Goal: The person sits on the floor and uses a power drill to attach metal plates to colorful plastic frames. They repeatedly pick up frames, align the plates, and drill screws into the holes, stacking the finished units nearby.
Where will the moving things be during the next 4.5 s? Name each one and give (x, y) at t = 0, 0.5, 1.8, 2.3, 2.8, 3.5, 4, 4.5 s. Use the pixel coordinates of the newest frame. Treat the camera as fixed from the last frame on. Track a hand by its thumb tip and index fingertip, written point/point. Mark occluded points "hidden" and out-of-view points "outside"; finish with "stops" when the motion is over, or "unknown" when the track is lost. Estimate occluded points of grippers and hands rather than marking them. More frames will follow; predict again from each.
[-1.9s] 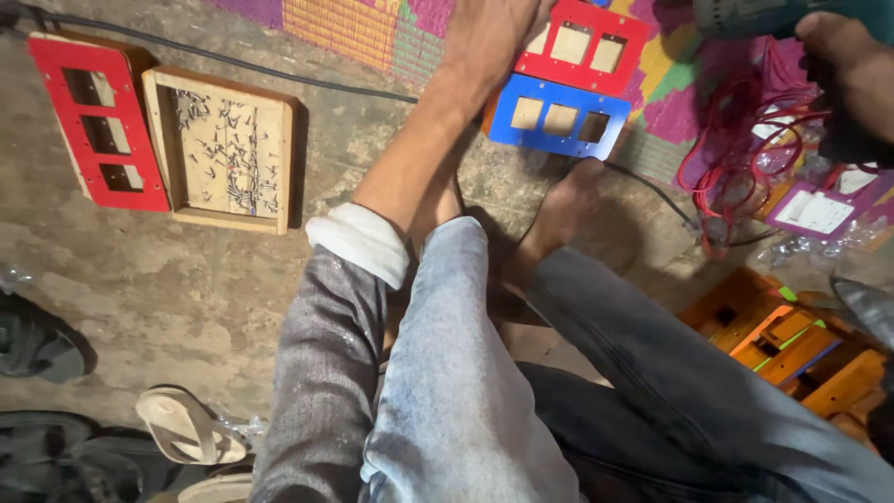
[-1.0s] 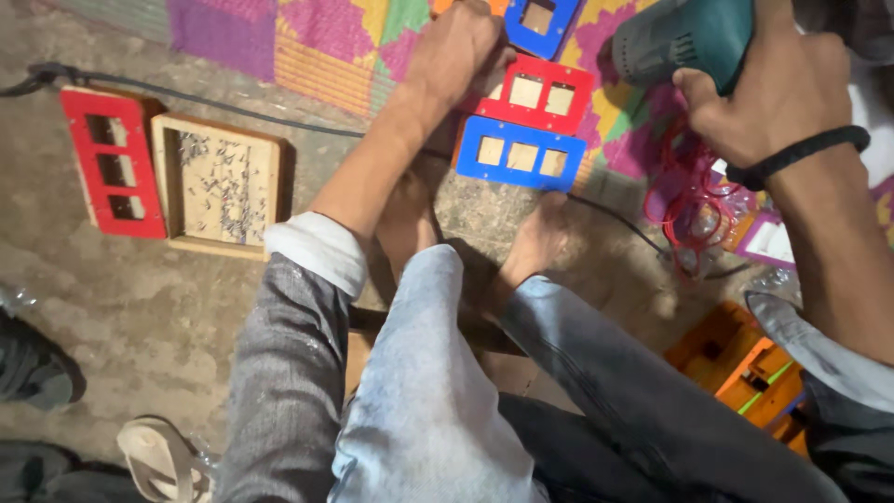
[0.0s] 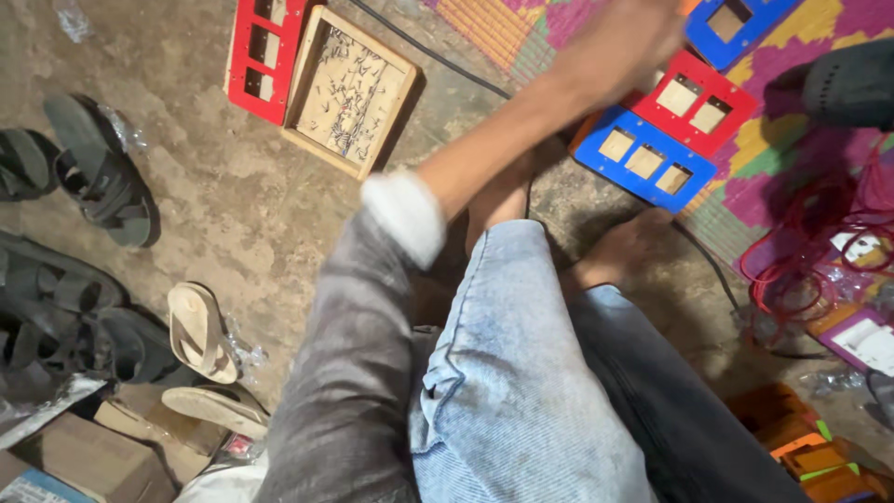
teal power drill: hidden hidden outside outside outside outside outside (830, 234)
wooden frame with blue plate: (644, 162) (644, 162) (627, 183) (676, 96) (728, 5) (716, 0) (738, 2) (738, 2)
wooden frame with red plate: (679, 98) (679, 98) (721, 96) hidden hidden hidden hidden hidden
left hand: (659, 42)/(656, 32) (535, 127)/(518, 108) (627, 195)/(742, 150) unknown

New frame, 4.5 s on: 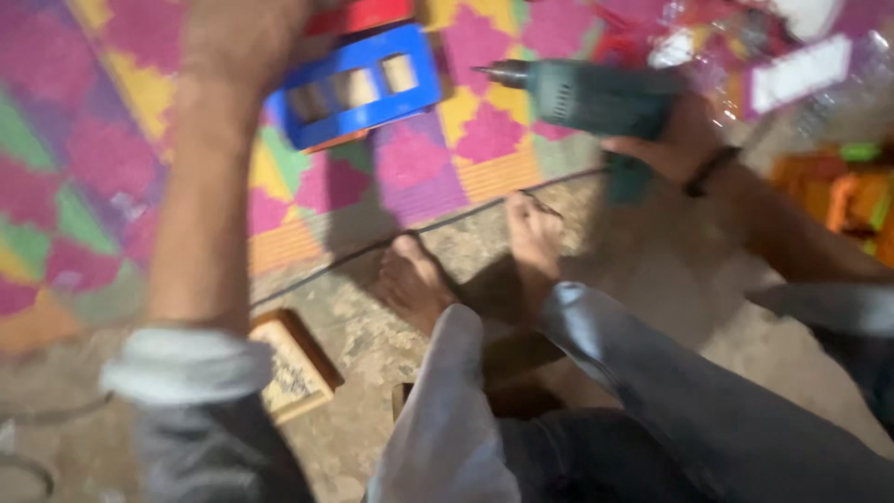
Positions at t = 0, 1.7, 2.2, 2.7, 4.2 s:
teal power drill: (601, 101) (641, 131) (641, 131) hidden (610, 72)
wooden frame with orange plate: hidden hidden hidden (888, 208) (449, 152)
wooden frame with dark green plate: hidden outside outside (842, 333) (485, 199)
right hand: (519, 181)/(526, 170) (749, 258)/(774, 219) outside (863, 386)/(831, 353) (653, 103)/(681, 45)

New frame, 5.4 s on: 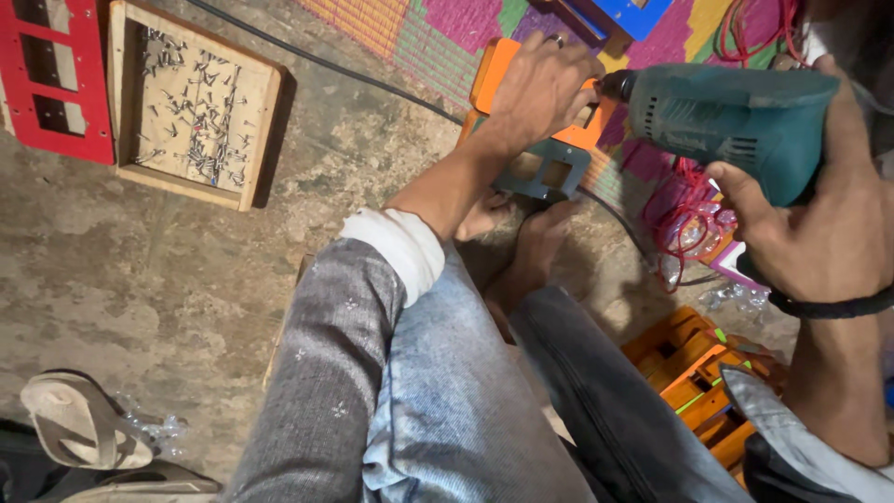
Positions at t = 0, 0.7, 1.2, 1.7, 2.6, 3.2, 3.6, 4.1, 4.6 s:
teal power drill: (733, 123) (742, 117) (753, 132) (691, 184) (678, 196) (694, 208) (688, 209) (676, 210) (681, 208)
left hand: (595, 95)/(597, 74) (596, 95)/(595, 77) (597, 87)/(591, 77) (581, 58)/(565, 73) (571, 132)/(574, 123) (564, 136)/(574, 119) (583, 118)/(576, 109) (565, 122)/(571, 110) (557, 147)/(575, 129)
right hand: (718, 176)/(832, 73) (731, 169)/(812, 96) (738, 181)/(783, 135) (688, 232)/(750, 165) (675, 240)/(741, 178) (689, 256)/(749, 204) (681, 252)/(739, 202) (676, 258)/(736, 199) (672, 249)/(720, 202)

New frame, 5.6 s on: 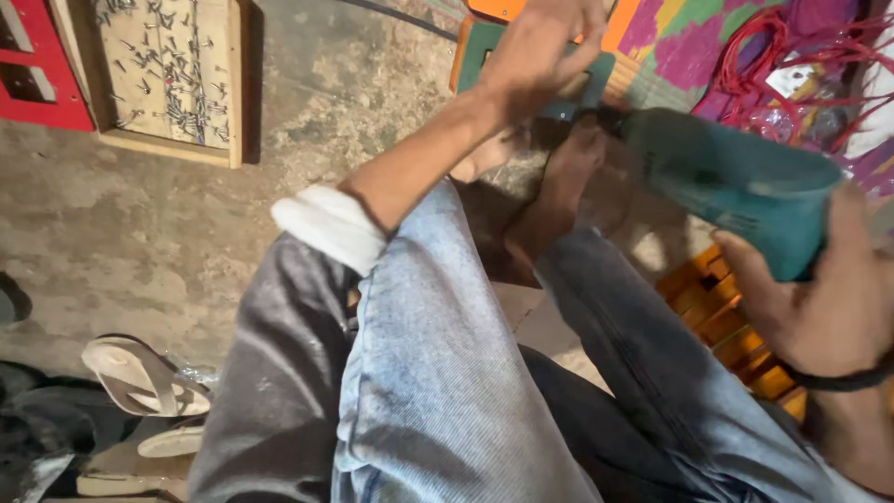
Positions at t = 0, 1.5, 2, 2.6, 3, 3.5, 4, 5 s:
teal power drill: (733, 179) (661, 193) (639, 184) (722, 205) (594, 226) (575, 213) (576, 210) (553, 204)
left hand: (595, 36)/(586, 27) (555, 116)/(578, 100) (546, 110)/(560, 100) (568, 90)/(555, 81) (475, 130)/(478, 86) (485, 122)/(490, 90) (490, 123)/(494, 89) (483, 113)/(501, 81)
right hand: (726, 238)/(793, 182) (672, 256)/(732, 186) (652, 251)/(701, 173) (726, 266)/(791, 185) (589, 283)/(651, 221) (553, 265)/(606, 240) (554, 266)/(613, 235) (543, 268)/(607, 226)

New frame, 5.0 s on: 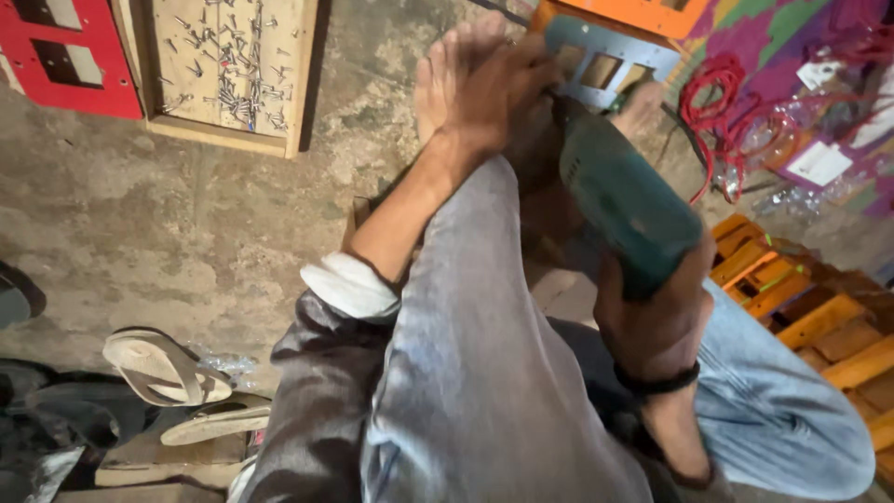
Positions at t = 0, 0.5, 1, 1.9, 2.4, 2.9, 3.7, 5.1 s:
teal power drill: (629, 196) (732, 157) (728, 142) (728, 134) (768, 112) (797, 93) (750, 90) outside
wooden frame with orange plate: (636, 11) (636, 11) (636, 11) (636, 11) (636, 11) (636, 11) outside outside
wooden frame with dark green plate: (603, 67) (609, 71) (616, 76) (610, 73) (582, 66) (605, 66) stops
left hand: (531, 95)/(556, 64) (557, 109)/(552, 88) (562, 119)/(567, 94) (581, 96)/(571, 75) (590, 51)/(595, 23) outside/(571, 1) (583, 6)/outside outside
right hand: (613, 257)/(686, 219) (695, 213)/(774, 175) (700, 202)/(773, 169) (696, 189)/(781, 145) (742, 172)/(834, 114) (766, 156)/(857, 106) (721, 152)/(821, 93) (816, 57)/outside

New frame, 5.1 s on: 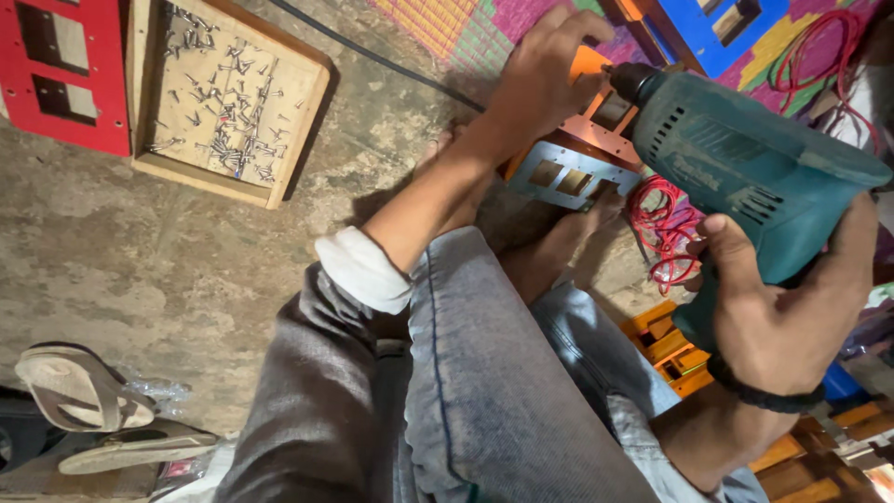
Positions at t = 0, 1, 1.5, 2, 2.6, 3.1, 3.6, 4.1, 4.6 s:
teal power drill: (751, 165) (748, 164) (708, 160) (731, 178) (731, 169) (727, 160) (725, 155) (697, 132) (754, 178)
wooden frame with orange plate: (594, 105) (594, 105) (553, 101) (570, 99) (581, 99) (585, 98) (586, 98) (581, 99) (592, 103)
left hand: (600, 76)/(596, 35) (606, 76)/(602, 48) (561, 76)/(572, 48) (563, 74)/(566, 47) (576, 80)/(588, 42) (578, 75)/(590, 42) (581, 75)/(590, 42) (583, 70)/(590, 43) (586, 74)/(591, 53)
right hand: (715, 224)/(797, 183) (713, 228)/(805, 196) (680, 212)/(785, 170) (703, 233)/(793, 191) (698, 219)/(783, 168) (696, 207)/(779, 165) (698, 212)/(783, 154) (685, 190)/(788, 123) (727, 221)/(810, 182)

